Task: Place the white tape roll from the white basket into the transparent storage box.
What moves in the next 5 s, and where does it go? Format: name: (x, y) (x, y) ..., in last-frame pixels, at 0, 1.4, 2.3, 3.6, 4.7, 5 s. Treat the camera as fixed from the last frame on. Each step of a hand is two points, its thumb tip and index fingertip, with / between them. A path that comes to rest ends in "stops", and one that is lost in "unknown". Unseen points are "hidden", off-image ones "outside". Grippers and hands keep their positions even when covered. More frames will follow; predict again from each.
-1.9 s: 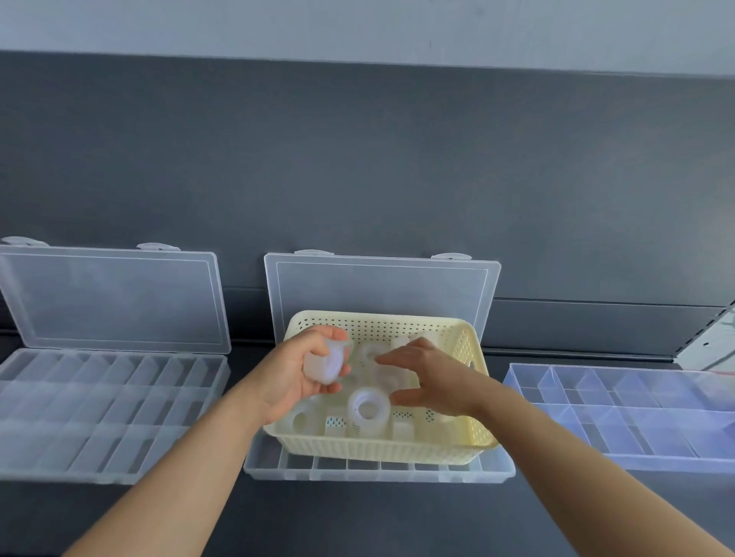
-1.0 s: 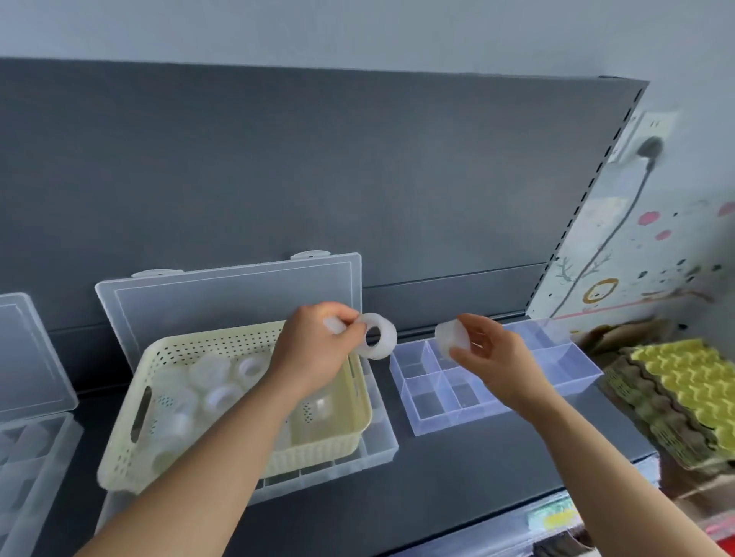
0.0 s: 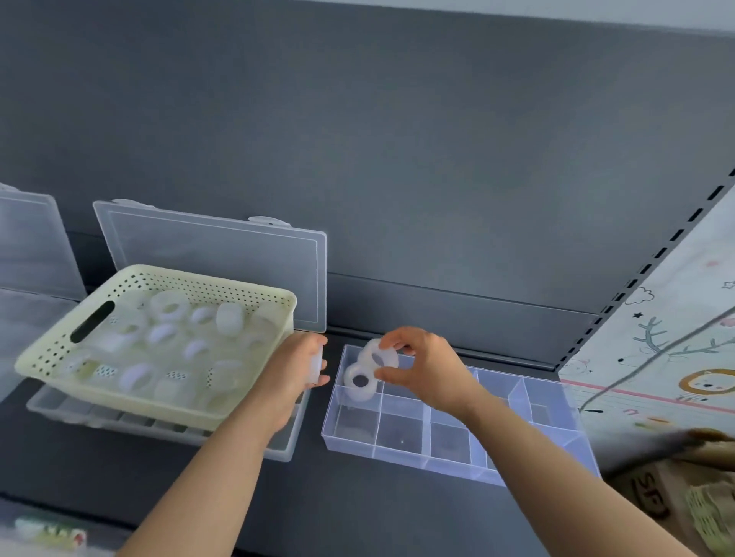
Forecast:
white tape roll: (315, 364) (358, 372) hidden (358, 370) stops
white tape roll: (380, 357) (407, 384) hidden (405, 390) stops
white tape roll: hidden hidden hidden (126, 359) (104, 338) (117, 314)
white tape roll: hidden hidden hidden hidden (74, 328) (75, 310)
white tape roll: hidden hidden hidden hidden (150, 372) (160, 324)
left hand: (326, 341)/(330, 343) (364, 370)/(355, 342) (232, 331)/(239, 292) (141, 349)/(134, 349) (108, 324)/(110, 327) (121, 303)/(115, 303)
right hand: (374, 370)/(380, 344) (423, 368)/(421, 369) (240, 332)/(240, 315) (155, 377)/(178, 365) (139, 380)/(164, 360) (173, 338)/(188, 313)

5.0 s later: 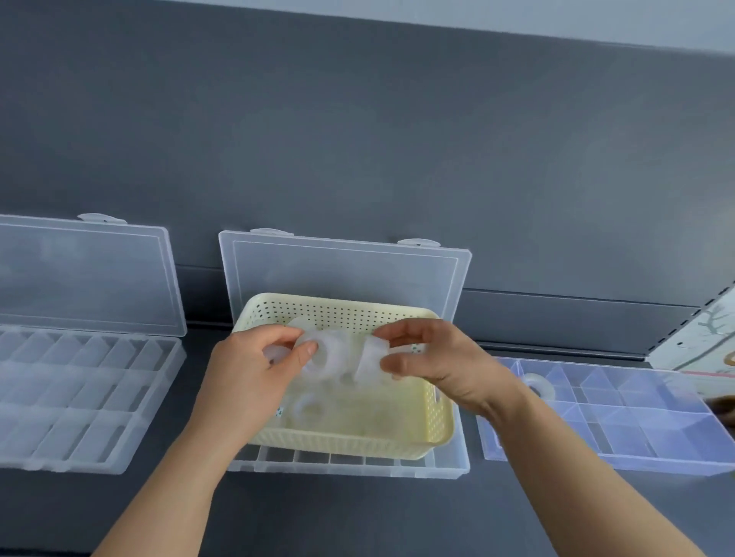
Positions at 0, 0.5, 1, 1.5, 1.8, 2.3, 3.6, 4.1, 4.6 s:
white tape roll: (322, 354) (560, 361) (547, 388) (559, 390) stops
white tape roll: (276, 354) (518, 351) (518, 357) (518, 363) (518, 366) (533, 361) (586, 389) stops
white tape roll: (371, 359) (664, 347) (635, 368) (600, 393) (600, 394) hidden hidden hidden hidden
white tape roll: hidden (699, 376) (667, 373) (617, 379) (655, 361) (599, 384) (630, 397) (622, 397) (622, 397)
left hand: (314, 341)/(315, 342) (551, 343)/(552, 339) (536, 367)/(532, 366) (548, 358)/(538, 363) (527, 355)/(531, 347) (562, 368)/(533, 342) (602, 410)/(569, 355) (593, 379)/(563, 341) (329, 371)/(319, 345)
right hand: (379, 372)/(374, 344) (675, 349)/(638, 338) (632, 373)/(626, 351) (591, 386)/(588, 370) (643, 351)/(624, 347) (589, 392)/(590, 384) (623, 377)/(616, 374) (609, 371)/(598, 358) (427, 356)/(415, 336)

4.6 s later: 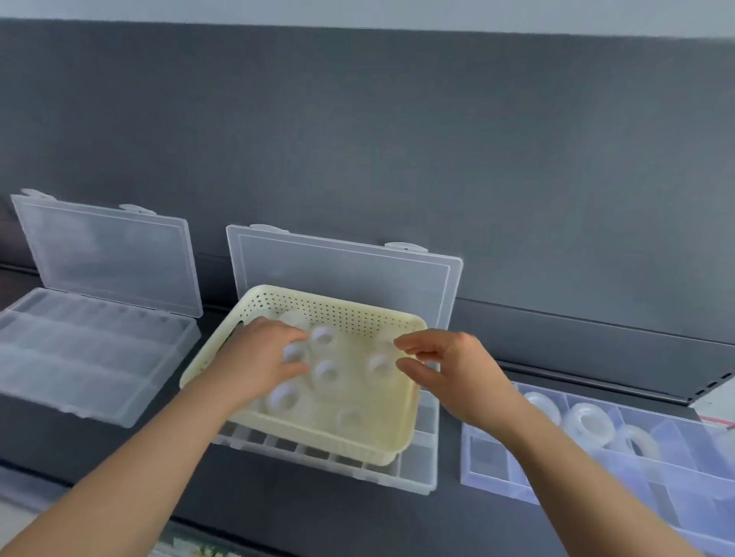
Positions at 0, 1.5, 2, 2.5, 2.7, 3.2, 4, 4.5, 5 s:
white tape roll: hidden (280, 321) (360, 316) (594, 413) (593, 414) (642, 418) (726, 438) (699, 452) (707, 455)
white tape roll: hidden hidden (306, 320) (533, 400) (537, 404) (579, 405) (648, 408) (648, 416) (587, 433)
white tape roll: hidden hidden (415, 333) (682, 427) (651, 436) (647, 442) stops
white tape roll: hidden hidden (454, 356) outside (690, 439) outside (733, 475) hidden hidden
left hand: (310, 365)/(308, 339) (279, 307)/(278, 300) (342, 301)/(347, 296) (580, 393)/(582, 394) (581, 395)/(582, 396) (629, 398)/(627, 399) (712, 410)/(705, 412) (699, 440)/(650, 390) (589, 456)/(570, 415)
right hand: (397, 361)/(391, 341) (304, 341)/(338, 336) (408, 345)/(416, 330) (684, 445)/(694, 418) (654, 446)/(660, 417) outside/(734, 430) outside (722, 435)/(713, 433) (617, 430)/(599, 426)

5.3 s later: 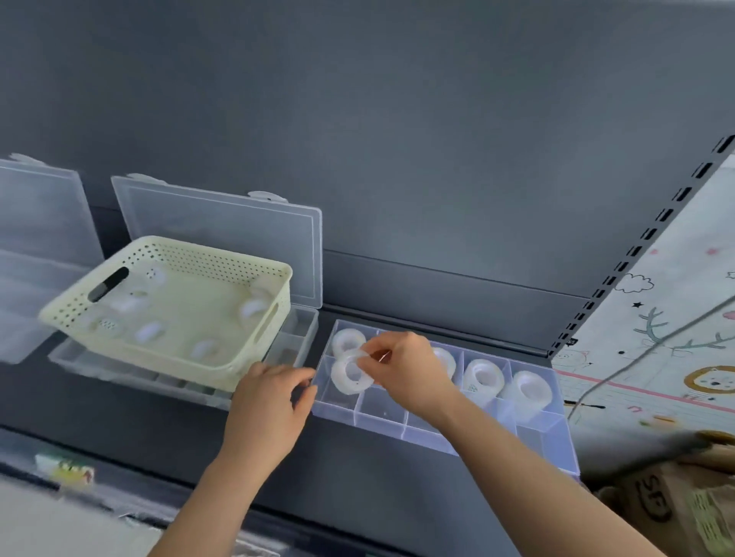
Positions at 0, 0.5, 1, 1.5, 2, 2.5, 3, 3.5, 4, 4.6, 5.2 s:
white tape roll: (351, 372) (342, 391) (339, 391) (339, 391) (339, 391) (339, 391) (339, 391) (339, 391) (339, 391) (339, 391) hidden
white tape roll: hidden hidden hidden hidden (152, 332) (152, 332) (171, 303) (191, 274) (201, 285) (200, 262) (342, 371)
white tape roll: hidden hidden hidden (232, 302) (181, 294) (172, 287) (185, 279) hidden hidden (181, 253) (334, 357)
white tape roll: hidden hidden hidden hidden hidden hidden hidden (234, 298) (218, 301) (286, 281) (402, 364)
white tape roll: hidden hidden hidden hidden hidden hidden hidden hidden hidden (293, 285) (429, 364)
left hand: (311, 392)/(315, 383) (312, 384)/(321, 376) (232, 300)/(238, 274) (236, 325)/(245, 291) (180, 309)/(202, 284) (178, 306)/(197, 279) (183, 291)/(177, 293) (196, 261)/(178, 269) (194, 304)/(217, 271) (187, 267)/(225, 253) (340, 387)/(351, 348)
right hand: (363, 358)/(362, 364) (343, 361)/(341, 363) (305, 303)/(302, 294) (273, 289)/(278, 272) (261, 283)/(259, 279) (228, 288)/(233, 280) (206, 336)/(215, 332) (238, 284)/(244, 282) (192, 311)/(228, 281) (277, 280)/(293, 279) (398, 356)/(411, 353)

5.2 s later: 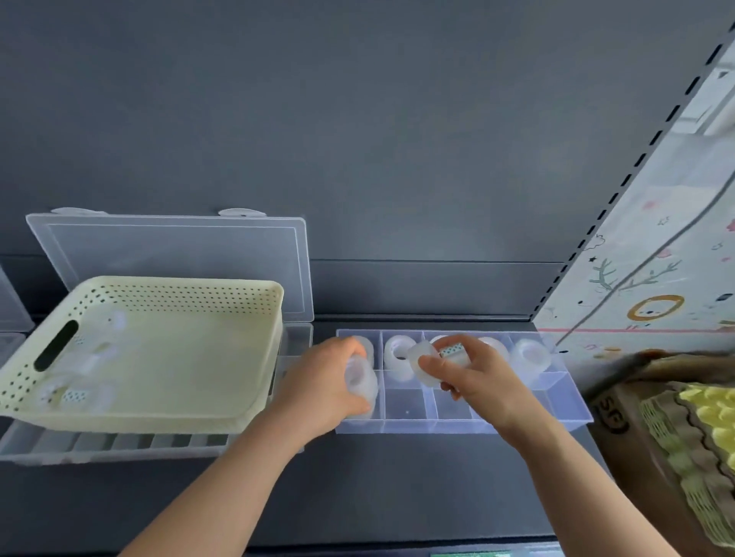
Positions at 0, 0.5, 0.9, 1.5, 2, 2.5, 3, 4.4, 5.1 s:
white tape roll: (353, 371) (346, 373) (332, 372) (412, 384) (407, 392) stops
white tape roll: (425, 363) (415, 377) (403, 399) hidden hidden hidden hidden hidden hidden
white tape roll: (454, 357) (436, 367) (421, 386) (478, 370) (477, 370) (465, 393) (448, 408) stops
white tape roll: hidden hidden hidden hidden hidden hidden hidden (32, 299) outside
white tape roll: hidden hidden hidden hidden hidden hidden hidden (86, 386) (169, 331)
left hand: (366, 400)/(366, 357) (366, 396)/(358, 361) (362, 384)/(341, 354) (426, 399)/(418, 357) (425, 400)/(414, 368) (425, 427)/(406, 364) (417, 411)/(399, 356) (16, 289)/(50, 283) (103, 341)/(101, 319)
right hand: (421, 356)/(428, 350) (409, 381)/(418, 352) (392, 405)/(400, 366) (477, 364)/(459, 351) (475, 363)/(477, 357) (452, 399)/(459, 360) (441, 388)/(449, 362) (61, 402)/(91, 385) (134, 309)/(149, 320)

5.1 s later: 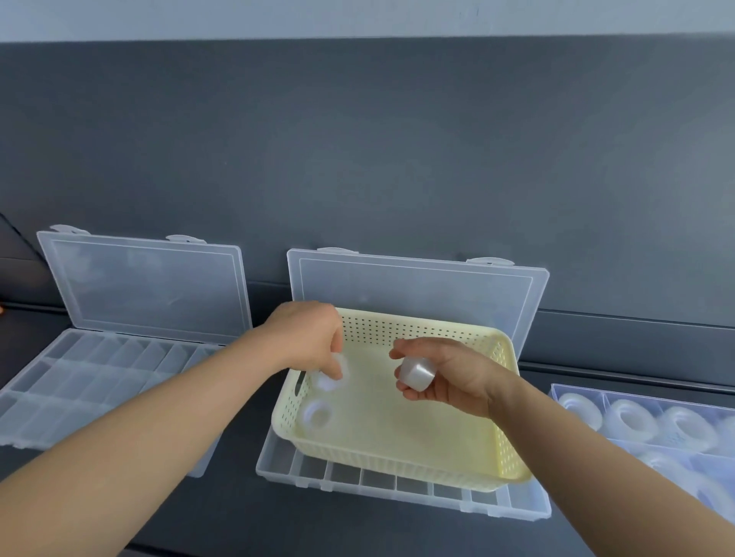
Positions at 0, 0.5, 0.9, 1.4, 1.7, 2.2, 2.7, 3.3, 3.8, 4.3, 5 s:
white tape roll: (272, 352) (238, 367) (259, 375) (250, 388) (254, 386) (266, 379) (497, 389) hidden hidden hidden (724, 448)
white tape roll: (330, 372) (282, 340) (293, 347) (283, 356) (285, 354) (298, 344) (550, 355) outside outside stops
white tape roll: (417, 373) (393, 382) (375, 388) hidden hidden hidden (715, 397) outside hidden hidden hidden
white tape roll: hidden (329, 346) (349, 367) (349, 378) (332, 393) (366, 363) (678, 360) outside outside outside outside
white tape roll: (317, 415) (317, 415) (317, 415) (317, 415) (317, 415) (339, 380) (643, 353) outside outside outside outside
left hand: (346, 373)/(338, 351) (277, 331)/(270, 324) (286, 330)/(289, 320) (276, 341)/(287, 330) (279, 339)/(291, 330) (288, 332)/(302, 322) (533, 339)/(528, 332) outside/(726, 454) outside/(714, 447) outside/(726, 454) outside/(730, 430)
right hand: (391, 350)/(389, 358) (319, 355)/(347, 356) (343, 367)/(343, 355) (324, 404)/(326, 383) (317, 437)/(311, 388) (347, 393)/(345, 360) (658, 380)/(636, 349) outside outside outside outside

